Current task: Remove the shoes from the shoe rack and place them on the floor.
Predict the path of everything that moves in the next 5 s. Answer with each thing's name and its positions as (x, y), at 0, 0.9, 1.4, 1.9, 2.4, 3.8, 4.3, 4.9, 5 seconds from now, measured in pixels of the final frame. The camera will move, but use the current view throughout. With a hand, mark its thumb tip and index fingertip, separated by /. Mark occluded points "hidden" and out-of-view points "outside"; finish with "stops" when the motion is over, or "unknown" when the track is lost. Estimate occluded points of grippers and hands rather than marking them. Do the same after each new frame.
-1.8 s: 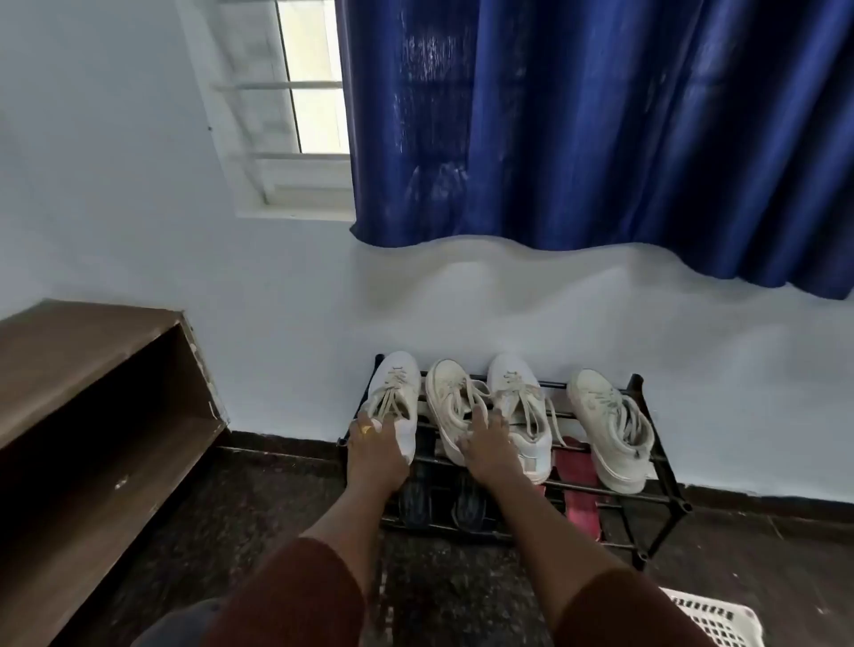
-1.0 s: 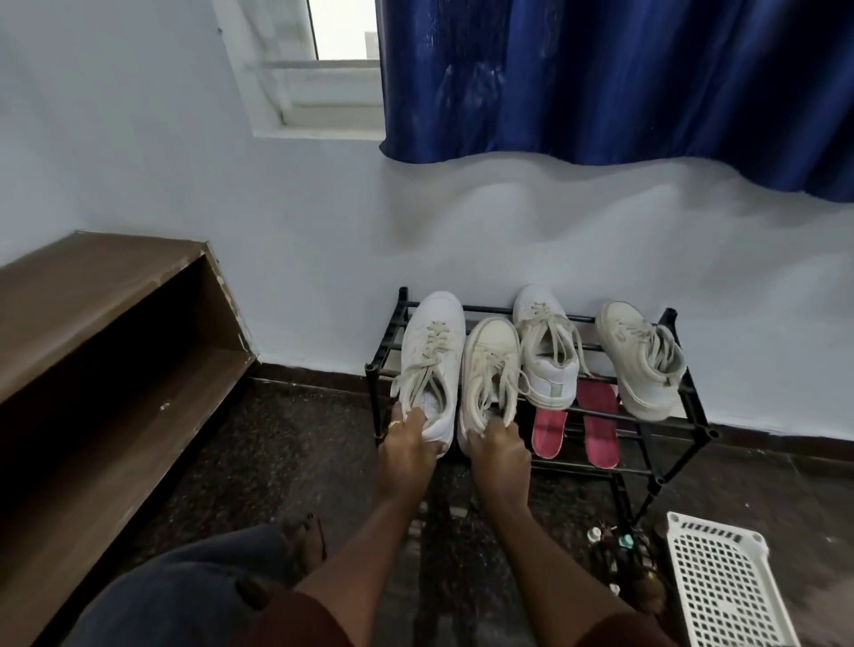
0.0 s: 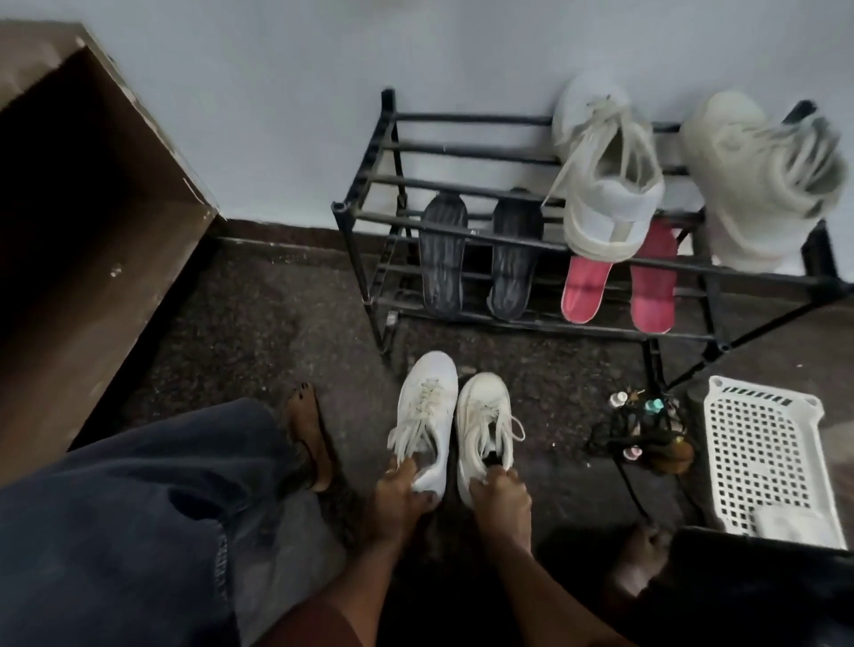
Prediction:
white sneaker: (426, 423) (432, 372) stops
cream sneaker: (484, 434) (484, 375) (482, 385) stops
white sneaker: (607, 167) (607, 167) (610, 151) (628, 152) (599, 343) (540, 387) (543, 394) stops
cream sneaker: (758, 180) (758, 180) (759, 164) (749, 176) (700, 364) (587, 396) (594, 394) (605, 389) (591, 389)
left hand: (435, 499)/(416, 473) (422, 424)/(417, 402) (671, 238)/(627, 160) (654, 261)/(617, 225) (635, 495)/(587, 462) (558, 443)/(523, 443) (607, 452)/(607, 421) (627, 394)/(623, 372) (576, 344)/(569, 325)
right hand: (477, 481)/(488, 484) (487, 408)/(496, 397) (738, 225)/(818, 185) (756, 239)/(768, 240) (673, 475)/(683, 490) (572, 435)/(578, 443) (648, 451)/(644, 453) (656, 399)/(656, 403) (616, 360)/(618, 360)

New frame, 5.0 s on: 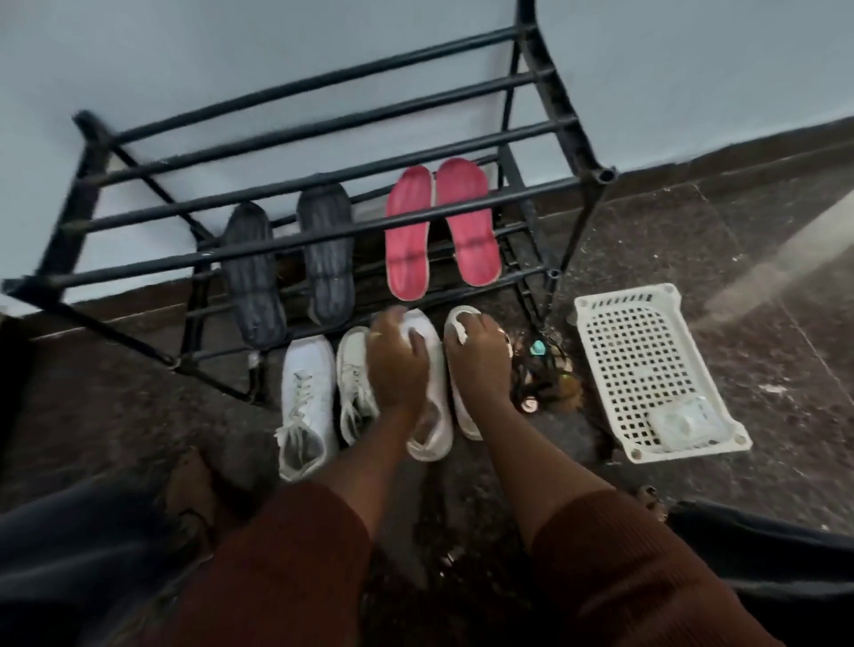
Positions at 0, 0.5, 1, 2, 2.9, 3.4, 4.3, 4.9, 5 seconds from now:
black insole: (254, 275) (249, 262) (244, 298) (287, 546) (297, 560) stops
black insole: (327, 252) (328, 233) (307, 266) (363, 541) (373, 544) stops
pink-red insole: (408, 232) (408, 232) (408, 232) (408, 232) (408, 232) (412, 222) (442, 375) (470, 509) (476, 503)
pink-red insole: (468, 221) (468, 221) (468, 221) (468, 221) (468, 221) (466, 204) (500, 387) (535, 509) (534, 511)
left hand: (408, 330)/(398, 312) (292, 283)/(235, 287) (299, 338)/(230, 341) (341, 576)/(266, 601) (365, 334)/(333, 317) (448, 244)/(400, 239) (472, 418)/(414, 385) (501, 552)/(447, 532) (505, 546)/(448, 522)
right hand: (454, 332)/(459, 330) (302, 288)/(363, 259) (309, 353)/(349, 315) (418, 603)/(429, 533) (434, 352)/(443, 344) (455, 245)/(499, 218) (469, 452)/(509, 437) (505, 570)/(552, 557) (503, 569)/(551, 556)

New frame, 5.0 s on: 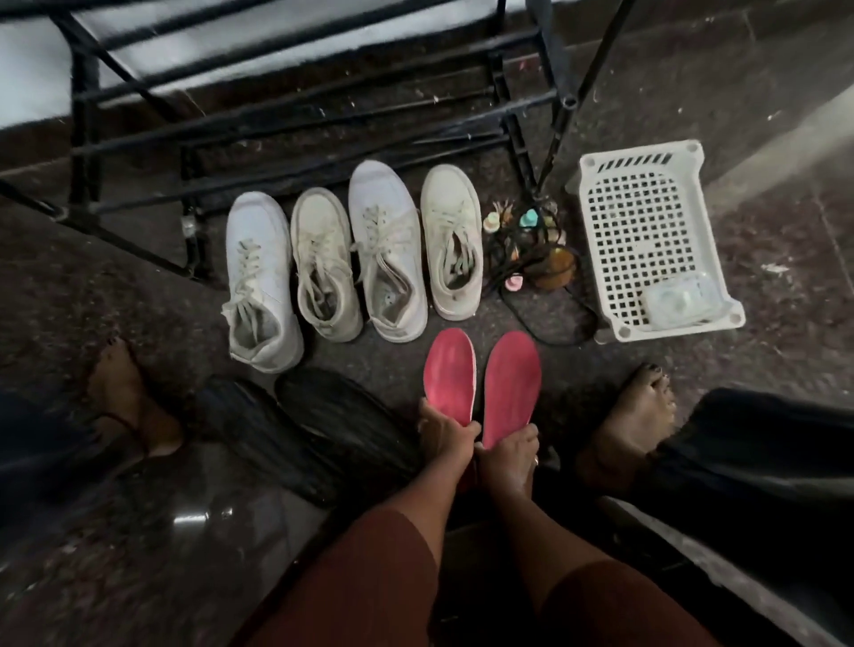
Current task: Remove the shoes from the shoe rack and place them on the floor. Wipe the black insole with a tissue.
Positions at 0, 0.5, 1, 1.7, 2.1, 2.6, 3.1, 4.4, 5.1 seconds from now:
black insole: (267, 438) (267, 438) (267, 438) (267, 438) (267, 438) (267, 438) (269, 440) (170, 476) (201, 397)
pink-red insole: (450, 383) (448, 393) (450, 400) stops
white tissue: hidden hidden hidden hidden (447, 413) (380, 443) (374, 451) (224, 438) (151, 636)
left hand: (478, 422)/(420, 401) (452, 421)/(418, 400) (597, 317)/(588, 286) (570, 295)/(574, 320) (436, 401)/(440, 399) (350, 441)/(352, 427) (294, 467)/(266, 486) (116, 518)/(225, 439) (138, 436)/(269, 392)
right hand: (475, 442)/(523, 430) (490, 427)/(528, 421) (697, 319)/(697, 309) (634, 318)/(622, 309) (440, 413)/(440, 409) (385, 453)/(372, 447) (368, 466)/(365, 445) (213, 447)/(267, 479) outside

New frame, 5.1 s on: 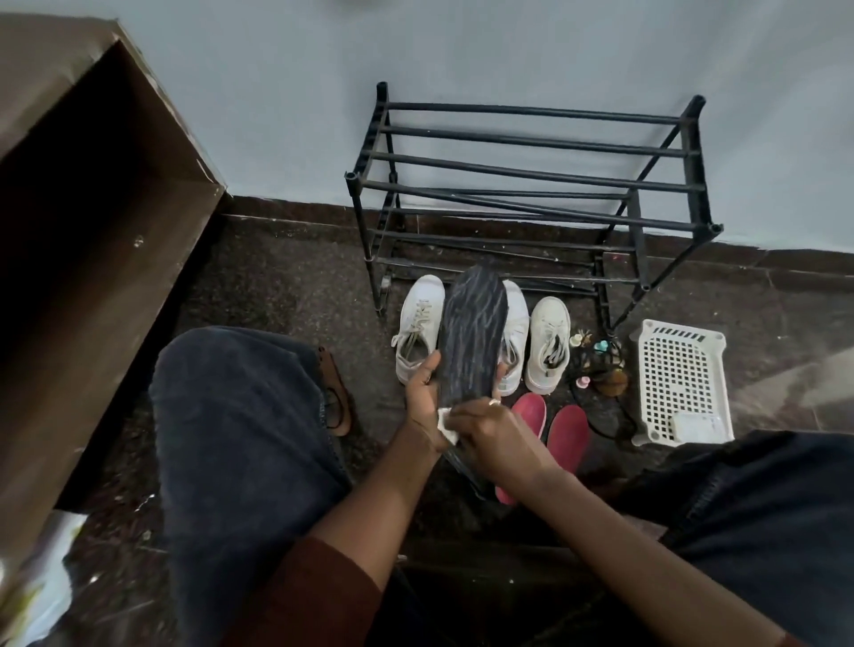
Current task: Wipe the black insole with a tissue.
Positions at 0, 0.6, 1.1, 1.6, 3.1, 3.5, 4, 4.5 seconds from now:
black insole: (471, 350) (496, 355) (494, 364) (496, 363) (487, 355) (485, 346) (488, 349) (478, 348)
white tissue: (447, 423) (466, 381) (463, 383) (468, 378) (458, 384) (454, 400) (453, 407) (451, 412)
left hand: (446, 355)/(488, 361) (464, 354)/(502, 366) (463, 364)/(501, 372) (461, 365)/(500, 373) (453, 357)/(493, 371) stops
right hand: (464, 440)/(452, 437) (482, 399)/(468, 394) (480, 389)/(465, 383) (486, 380)/(467, 375) (470, 392)/(454, 383) (464, 393)/(455, 393) (464, 398)/(462, 374) (461, 403)/(461, 383)

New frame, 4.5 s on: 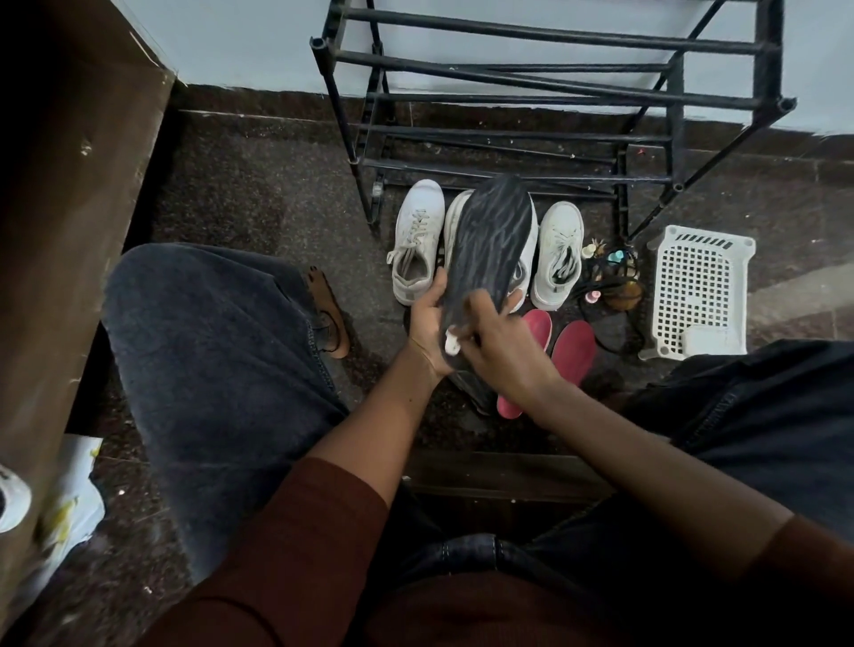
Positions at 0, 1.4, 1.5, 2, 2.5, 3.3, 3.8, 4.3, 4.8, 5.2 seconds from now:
black insole: (483, 267) (485, 257) (503, 259) (491, 256) (498, 242) (512, 230) (519, 236) (516, 227) (519, 235) (500, 242)
white tissue: (452, 341) (445, 356) (455, 348) (444, 353) (545, 234) (510, 252) (491, 265) (472, 287) (462, 297) (455, 333)
left hand: (452, 272)/(500, 278) (437, 265)/(506, 278) (445, 267)/(509, 285) (442, 270)/(499, 282) (474, 251)/(524, 256) (480, 240)/(526, 240) (474, 249)/(530, 250) (463, 245)/(523, 252) (472, 250)/(527, 271) (459, 244)/(519, 256)
right hand: (463, 331)/(463, 309) (453, 344)/(455, 329) (461, 336)/(464, 319) (458, 346)/(457, 326) (530, 247)/(541, 210) (522, 260)/(520, 252) (507, 267)/(496, 258) (492, 293)/(479, 282) (488, 305)/(484, 305) (479, 340)/(475, 337)

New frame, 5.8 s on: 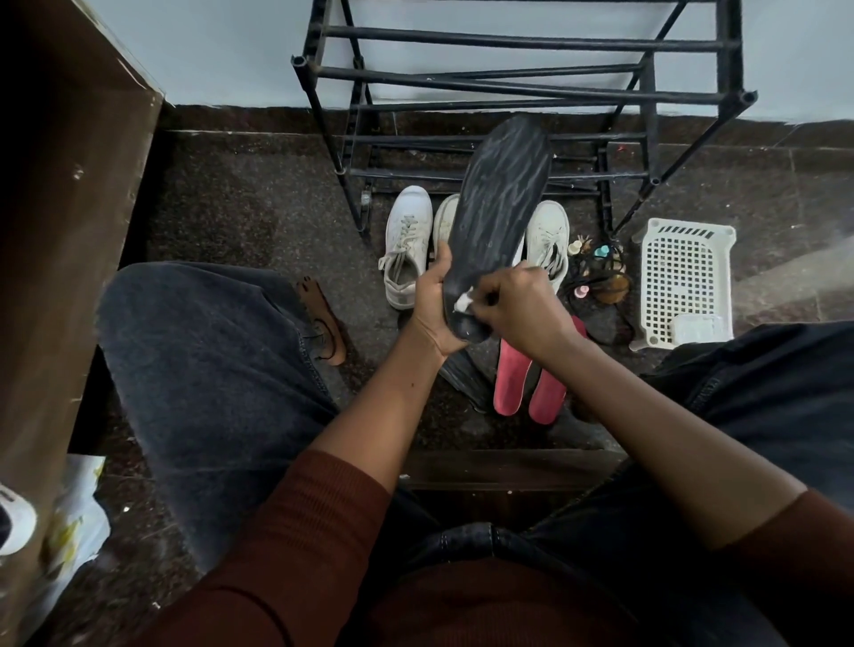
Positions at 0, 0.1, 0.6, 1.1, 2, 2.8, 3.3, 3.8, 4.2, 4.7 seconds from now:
black insole: (494, 227) (497, 230) (492, 184) (485, 139) (504, 179) (489, 203) (504, 224) (490, 253) (489, 262) (498, 276)
white tissue: (464, 302) (470, 270) (529, 212) (465, 291) (493, 235) (479, 274) (526, 219) (528, 255) (462, 288) (484, 285)
left hand: (448, 244)/(513, 252) (455, 245)/(515, 252) (464, 231)/(513, 231) (434, 198)/(513, 197) (451, 225)/(524, 227) (445, 240)/(515, 247) (456, 255)/(507, 268) (468, 255)/(510, 254) (455, 265)/(499, 267) (459, 274)/(513, 275)
right hand: (477, 303)/(476, 300) (482, 273)/(482, 271) (524, 219)/(539, 203) (478, 298)/(473, 293) (502, 226)/(507, 236) (491, 282)/(489, 276) (531, 214)/(529, 212) (533, 268)/(529, 239) (476, 308)/(464, 292) (490, 284)/(490, 280)

